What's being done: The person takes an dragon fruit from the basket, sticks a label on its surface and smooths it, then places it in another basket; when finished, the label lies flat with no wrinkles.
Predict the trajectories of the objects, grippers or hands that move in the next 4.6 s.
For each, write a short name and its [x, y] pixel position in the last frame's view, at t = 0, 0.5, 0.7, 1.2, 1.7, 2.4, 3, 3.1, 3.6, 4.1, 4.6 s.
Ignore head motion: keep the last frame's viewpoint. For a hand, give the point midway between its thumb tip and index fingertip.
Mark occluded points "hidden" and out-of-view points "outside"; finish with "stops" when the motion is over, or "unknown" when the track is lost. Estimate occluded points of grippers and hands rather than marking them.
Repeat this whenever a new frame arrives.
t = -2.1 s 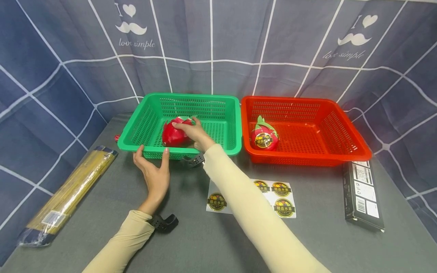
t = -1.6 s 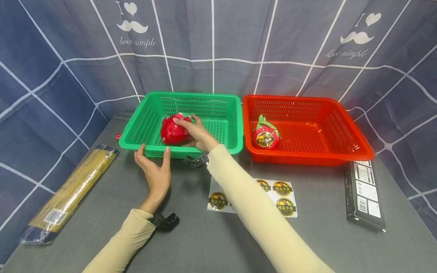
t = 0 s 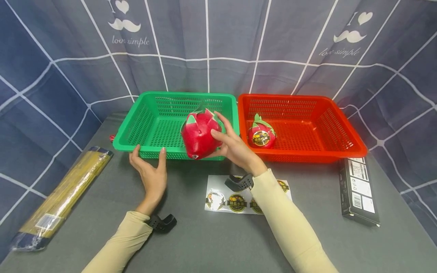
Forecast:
red dragon fruit with green tips: [201, 135] [230, 154] [242, 164] [249, 202] [253, 234] [249, 241] stops
left hand: [147, 147] [147, 148] [147, 148] [148, 147] [147, 148] [149, 149] [207, 176] [212, 182] [217, 193] [217, 193] unknown
right hand: [210, 122] [239, 143] [251, 156] [257, 197] [258, 227] [254, 238] [262, 225] [264, 217] [264, 179] [250, 171] [242, 177]

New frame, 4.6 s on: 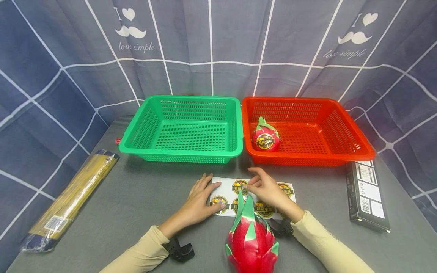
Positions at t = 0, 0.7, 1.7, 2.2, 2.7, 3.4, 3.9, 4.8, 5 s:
red dragon fruit with green tips: [252, 244] [252, 244] [252, 244] [252, 244] [252, 246] [255, 245] [255, 246] [249, 206] [246, 201]
round gold and black label: [240, 187] [240, 186] [243, 188] [246, 183] [257, 195] [261, 214] [263, 212] [270, 199] [265, 207]
right hand: [246, 179] [243, 183] [242, 188] [245, 184] [253, 194] [257, 212] [260, 211] [266, 190] [261, 197]

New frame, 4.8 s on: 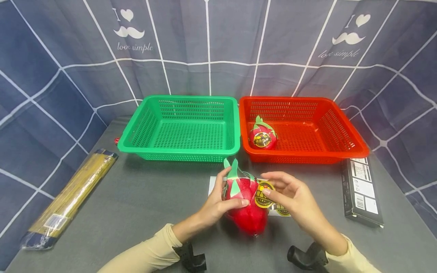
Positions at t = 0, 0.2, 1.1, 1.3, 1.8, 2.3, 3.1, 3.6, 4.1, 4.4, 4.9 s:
red dragon fruit with green tips: [247, 203] [243, 199] [241, 197] [240, 197] [244, 194] stops
round gold and black label: [265, 195] [261, 202] [255, 206] [255, 204] [257, 198] [260, 201] [259, 201] [256, 201] [253, 200] stops
left hand: [238, 184] [233, 179] stops
right hand: [262, 187] [257, 194] [247, 199] [247, 197] [252, 188] [253, 189] [254, 187] [257, 184] [258, 185] [258, 185] [254, 185]

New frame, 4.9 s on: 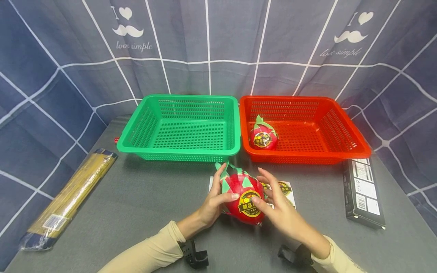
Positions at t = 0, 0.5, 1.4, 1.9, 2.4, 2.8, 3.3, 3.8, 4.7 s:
red dragon fruit with green tips: [244, 198] [246, 208] [253, 212] [278, 221] [316, 184] [322, 145] [303, 125] [299, 135] [294, 139]
round gold and black label: [251, 204] [256, 221] [264, 228] [294, 239] [335, 199] [339, 156] [314, 130] [306, 136] [299, 139]
left hand: [230, 180] [239, 188] [244, 192] [243, 194] [248, 168] [254, 153] [254, 148] stops
right hand: [254, 186] [247, 203] [252, 208] [279, 217] [323, 178] [330, 140] [307, 118] [298, 128] [297, 130]

